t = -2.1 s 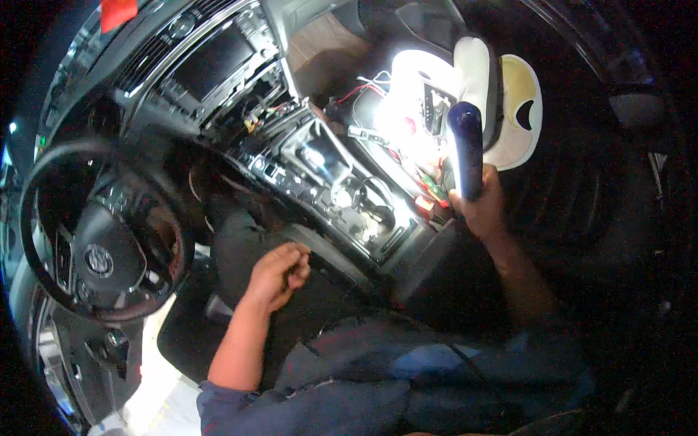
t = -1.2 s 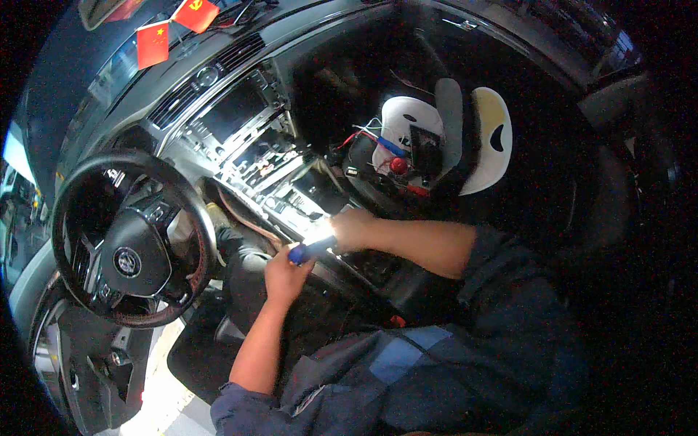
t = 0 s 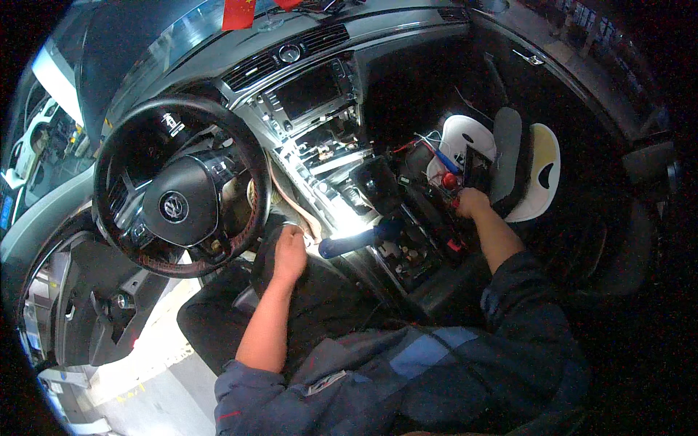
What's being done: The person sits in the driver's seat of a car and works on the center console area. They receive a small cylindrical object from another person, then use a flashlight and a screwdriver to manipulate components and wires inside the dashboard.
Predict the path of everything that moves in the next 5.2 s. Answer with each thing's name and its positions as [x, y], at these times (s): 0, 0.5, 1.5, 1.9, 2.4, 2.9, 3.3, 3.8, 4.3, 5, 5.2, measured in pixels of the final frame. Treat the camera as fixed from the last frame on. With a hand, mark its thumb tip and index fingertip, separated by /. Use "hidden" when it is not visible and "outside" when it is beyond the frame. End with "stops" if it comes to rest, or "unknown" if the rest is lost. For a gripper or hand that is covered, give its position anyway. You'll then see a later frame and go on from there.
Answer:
red-handled screwdriver: hidden [392, 152] [301, 180] [302, 187] [293, 185] [296, 177] [293, 168] [307, 204] [295, 191] [289, 184] [288, 183]
left hand: [300, 234]/[303, 232] [295, 194]/[300, 198] [264, 174]/[267, 178] [271, 165]/[273, 169] [265, 151]/[275, 151] [275, 152]/[281, 158] [274, 154]/[281, 162] [298, 185]/[312, 199] [302, 200]/[312, 207] [288, 194]/[298, 200] [287, 192]/[298, 197]
right hand: [460, 209]/[465, 203] [393, 173]/[397, 161] [308, 199]/[309, 204] [296, 201]/[303, 203] [293, 192]/[299, 192] [293, 184]/[298, 168] [292, 175]/[289, 153] [298, 158]/[298, 140] [292, 169]/[291, 152] [285, 167]/[286, 147] [281, 167]/[285, 144]

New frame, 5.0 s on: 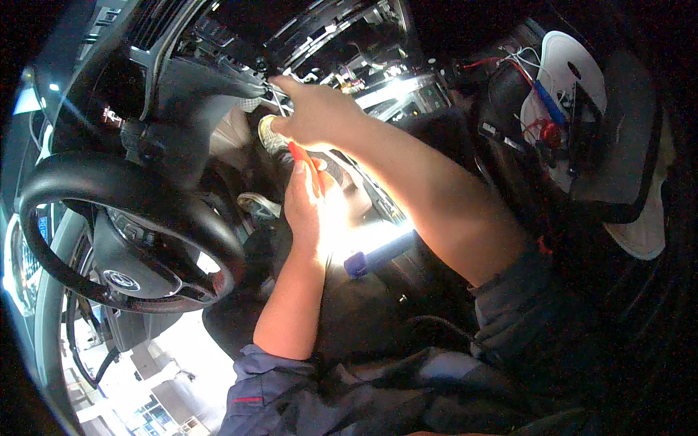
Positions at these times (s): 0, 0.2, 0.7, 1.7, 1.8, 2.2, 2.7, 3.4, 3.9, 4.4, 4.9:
red-handled screwdriver: [294, 147] [293, 144] [293, 140] [292, 145] [294, 144] [300, 157] [299, 151] [291, 145] [302, 153] [282, 102] [324, 161]
left hand: [296, 163]/[315, 166] [293, 161]/[314, 161] [290, 156]/[314, 156] [286, 151]/[316, 157] [285, 151]/[316, 160] [284, 151]/[312, 155] [291, 148]/[312, 136] [300, 144]/[319, 132] [318, 158]/[336, 146] [317, 164]/[326, 157] [318, 156]/[331, 161]
right hand: [281, 124]/[282, 85] [275, 124]/[279, 81] [270, 120]/[277, 79] [273, 116]/[279, 87] [271, 113]/[278, 86] [276, 110]/[292, 101] [272, 106]/[293, 116] [275, 106]/[286, 115] [274, 113]/[287, 121] [307, 146]/[307, 147] [312, 141]/[311, 139]

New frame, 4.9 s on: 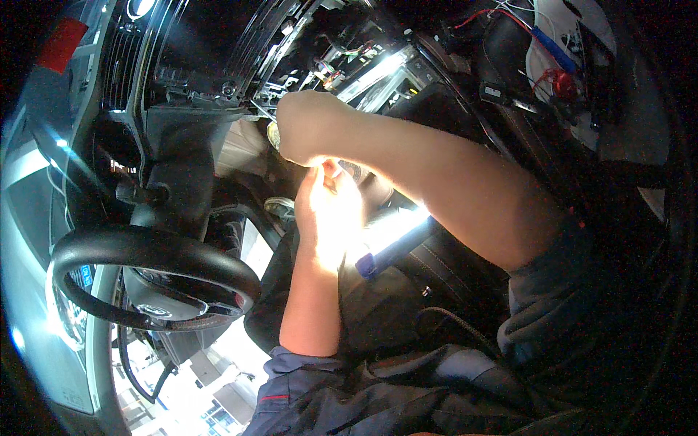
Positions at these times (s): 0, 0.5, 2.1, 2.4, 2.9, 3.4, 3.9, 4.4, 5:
red-handled screwdriver: [323, 163] [323, 166] [312, 129] [312, 129] [299, 125] [288, 130] [295, 125] stops
left hand: [315, 160]/[332, 161] [315, 161]/[333, 159] [298, 112]/[310, 122] [289, 108]/[302, 120] [283, 120]/[284, 121] [271, 256]/[261, 255] [281, 251]/[264, 253] [283, 253]/[263, 253] [285, 256]/[264, 254]
right hand: [303, 147]/[304, 144] [295, 142]/[298, 140] [313, 131]/[316, 130] [312, 130]/[315, 126] [297, 132]/[300, 129] [297, 123]/[287, 144] [303, 117]/[294, 143] [307, 115]/[301, 143] [296, 121]/[306, 138]

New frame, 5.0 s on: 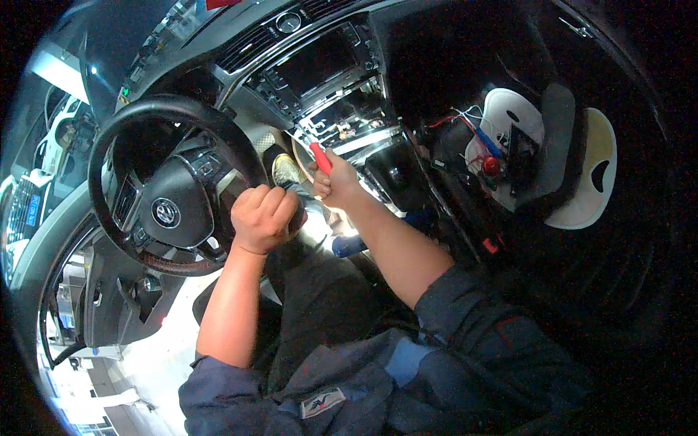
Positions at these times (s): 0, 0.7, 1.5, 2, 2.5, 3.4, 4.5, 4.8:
red-handled screwdriver: [317, 152] [316, 150] [318, 150] [316, 149] [315, 147] [324, 159] [375, 145] [345, 187]
left hand: [299, 209]/[292, 198] [299, 208]/[292, 198] [294, 207]/[292, 198] [291, 206]/[291, 197] [297, 206]/[291, 197] [299, 231]/[301, 223] [319, 157]/[326, 162] [315, 148]/[322, 151]
right hand: [319, 147]/[317, 163] [314, 155]/[327, 161] [327, 146]/[315, 163] [319, 146]/[316, 159] [312, 149]/[322, 157] [322, 168]/[342, 180] [385, 135]/[385, 158] [343, 189]/[351, 195]

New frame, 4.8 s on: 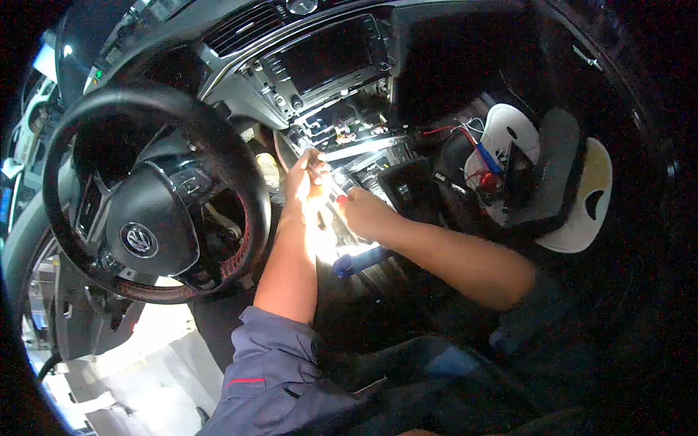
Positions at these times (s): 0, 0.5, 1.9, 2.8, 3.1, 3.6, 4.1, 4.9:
red-handled screwdriver: [340, 197] [350, 180] [341, 171] [330, 162] [335, 157] [334, 156] [338, 166] [346, 167]
left hand: [305, 149]/[314, 153] [318, 137]/[326, 143] [320, 144]/[329, 145] [320, 143]/[330, 146] [324, 135]/[332, 144] [327, 138]/[338, 153] [334, 145]/[344, 156] [345, 145]/[357, 160]
right hand: [340, 200]/[346, 206] [350, 190]/[354, 201] [341, 176]/[346, 178] [326, 160]/[327, 172] [336, 170]/[348, 154] [338, 152]/[343, 155] [343, 167]/[345, 163] [343, 170]/[355, 169]

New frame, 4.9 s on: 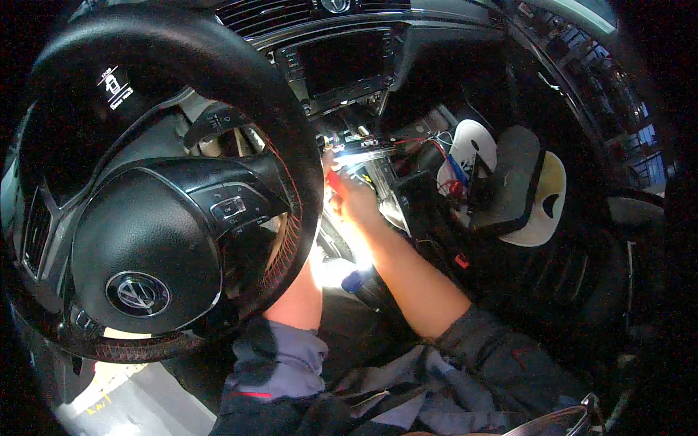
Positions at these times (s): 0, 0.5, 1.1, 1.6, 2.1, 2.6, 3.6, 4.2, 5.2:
red-handled screwdriver: [333, 178] [331, 175] [323, 170] [315, 172] [346, 185] [404, 129] [383, 137] [384, 134] [384, 127]
left hand: [330, 155]/[340, 171] [323, 161]/[332, 170] [297, 162]/[304, 162] [290, 170]/[287, 167] [304, 152]/[313, 154] [343, 95]/[355, 102] [354, 86]/[359, 90] [342, 93]/[351, 98] [286, 250]/[280, 256]
right hand: [332, 181]/[339, 180] [326, 177]/[336, 180] [327, 168]/[326, 180] [317, 167]/[317, 190] [351, 197]/[356, 206] [413, 141]/[408, 144] [387, 148]/[380, 149] [386, 144]/[382, 143] [385, 137]/[384, 137]

